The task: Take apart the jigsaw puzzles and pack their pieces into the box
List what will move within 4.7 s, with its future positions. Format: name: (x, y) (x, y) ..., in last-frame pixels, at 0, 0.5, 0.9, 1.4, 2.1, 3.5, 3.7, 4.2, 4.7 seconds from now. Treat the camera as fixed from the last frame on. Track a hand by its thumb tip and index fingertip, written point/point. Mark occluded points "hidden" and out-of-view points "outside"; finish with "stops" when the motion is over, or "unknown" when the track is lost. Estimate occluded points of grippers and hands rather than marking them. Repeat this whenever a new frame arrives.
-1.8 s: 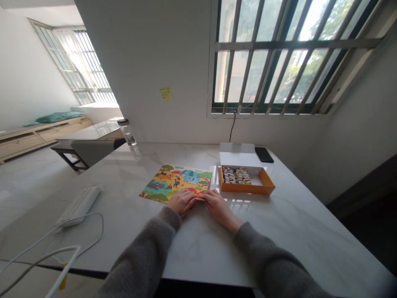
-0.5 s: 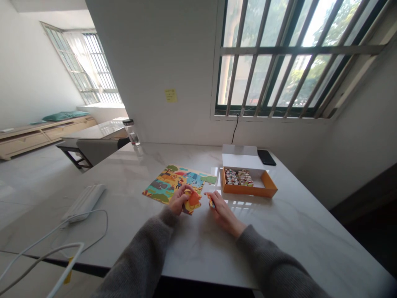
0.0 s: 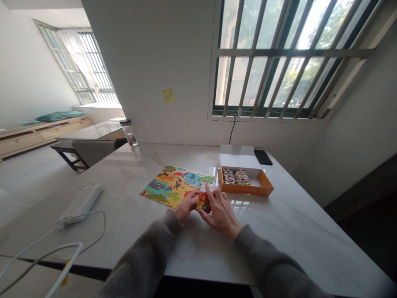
colorful animal jigsaw puzzle: (177, 185) (177, 185) (177, 185) (177, 185) (178, 184) (186, 183) stops
stack of puzzle pieces: (202, 201) (204, 200) (210, 206) (204, 203) (212, 196) (222, 190) (223, 190) (213, 199) (210, 200)
left hand: (202, 199)/(203, 195) (204, 198)/(200, 195) (216, 210)/(214, 204) (206, 205)/(202, 200) (185, 208)/(188, 199) (210, 204)/(208, 203) (208, 202)/(209, 201) (214, 210)/(220, 195) (204, 206)/(207, 189)
right hand: (201, 210)/(204, 185) (224, 197)/(219, 180) (218, 203)/(210, 184) (208, 207)/(202, 194) (215, 197)/(213, 190) (226, 189)/(225, 184) (227, 188)/(226, 183) (217, 195)/(212, 191) (215, 203)/(213, 198)

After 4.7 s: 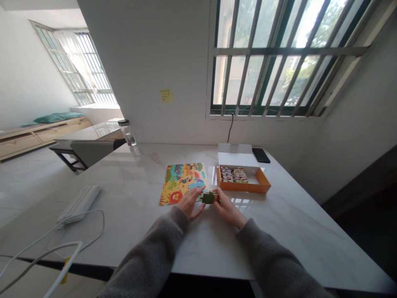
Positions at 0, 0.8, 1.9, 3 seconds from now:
stack of puzzle pieces: (208, 198) (212, 192) (213, 191) (209, 194)
left hand: (202, 203)/(205, 187) (198, 199)/(199, 196) (190, 188)/(194, 185) (201, 193)/(200, 188)
right hand: (213, 200)/(211, 196) (216, 196)/(215, 192) (217, 194)/(217, 190) (215, 190)/(214, 191)

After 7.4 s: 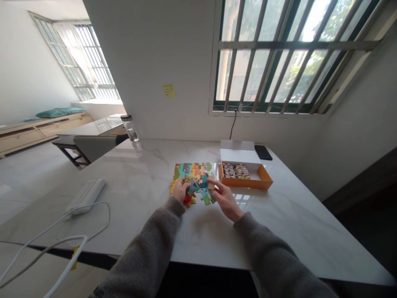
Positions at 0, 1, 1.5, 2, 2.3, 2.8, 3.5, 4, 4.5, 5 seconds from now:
stack of puzzle pieces: (197, 190) (201, 196) (201, 196) (202, 194) (203, 194) (207, 198) stops
left hand: (190, 182)/(187, 180) (202, 194)/(198, 187) (201, 187)/(197, 184) (201, 187)/(198, 183) (201, 188)/(198, 184) (207, 205)/(207, 195) (197, 202)/(200, 192) (181, 188)/(180, 178) (183, 182)/(181, 172) (176, 176)/(178, 175)
right hand: (210, 190)/(205, 181) (209, 195)/(207, 191) (208, 194)/(210, 197) (209, 192)/(214, 195) (213, 192)/(213, 193) (213, 203)/(210, 191) (212, 204)/(207, 196) stops

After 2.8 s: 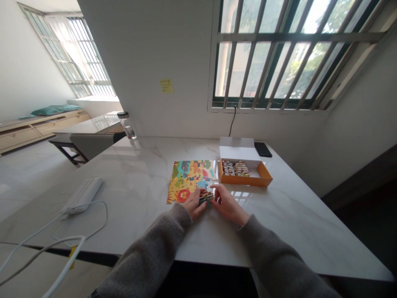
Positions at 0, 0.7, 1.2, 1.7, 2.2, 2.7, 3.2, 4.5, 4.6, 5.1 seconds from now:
left hand: (206, 203)/(207, 193) (196, 200)/(199, 191) (180, 186)/(179, 176) (182, 180)/(180, 170) (175, 174)/(177, 174) (187, 180)/(190, 180) (209, 206)/(215, 198) (206, 194)/(201, 188) (207, 194)/(203, 187) (201, 185)/(196, 186)
right hand: (212, 201)/(209, 189) (211, 203)/(206, 194) (210, 202)/(207, 194) (210, 202)/(206, 194) (210, 203)/(206, 194) (210, 198)/(208, 189) (213, 192)/(211, 189) (213, 190)/(215, 187) (214, 190)/(216, 187) (216, 186)/(216, 185)

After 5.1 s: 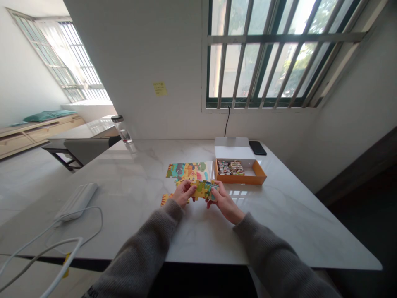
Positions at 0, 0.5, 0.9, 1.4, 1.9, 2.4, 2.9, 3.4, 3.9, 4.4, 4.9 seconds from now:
left hand: (197, 186)/(192, 187) (192, 182)/(188, 185) (197, 187)/(191, 188) (201, 196)/(199, 184) (203, 203)/(203, 188) (183, 198)/(184, 183) (185, 190)/(182, 186) (191, 186)/(187, 187) (205, 203)/(200, 194) (190, 199)/(191, 184) (192, 207)/(193, 188)
right hand: (211, 186)/(212, 185) (213, 185)/(212, 186) (213, 184)/(212, 185) (209, 193)/(208, 187) (206, 199)/(203, 190) (207, 199)/(202, 190) (207, 200)/(202, 190) (208, 193)/(206, 184) (212, 200)/(206, 193) (207, 200)/(203, 191) (208, 199)/(205, 190)

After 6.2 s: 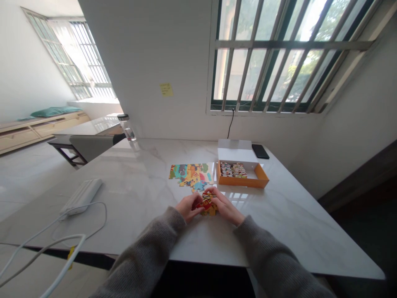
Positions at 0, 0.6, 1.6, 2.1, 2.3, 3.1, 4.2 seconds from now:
red and yellow puzzle piece: hidden hidden (185, 215) (190, 217) (200, 218) hidden hidden
left hand: (205, 209)/(202, 206) (203, 207)/(207, 190) (180, 223)/(182, 203) (186, 216)/(184, 209) (197, 215)/(193, 213) (207, 213)/(205, 192) (183, 179)/(174, 174)
right hand: (212, 199)/(205, 194) (205, 199)/(205, 196) (207, 198)/(204, 189) (208, 196)/(205, 189) (208, 195)/(206, 188) (203, 198)/(201, 198) (205, 207)/(205, 197)

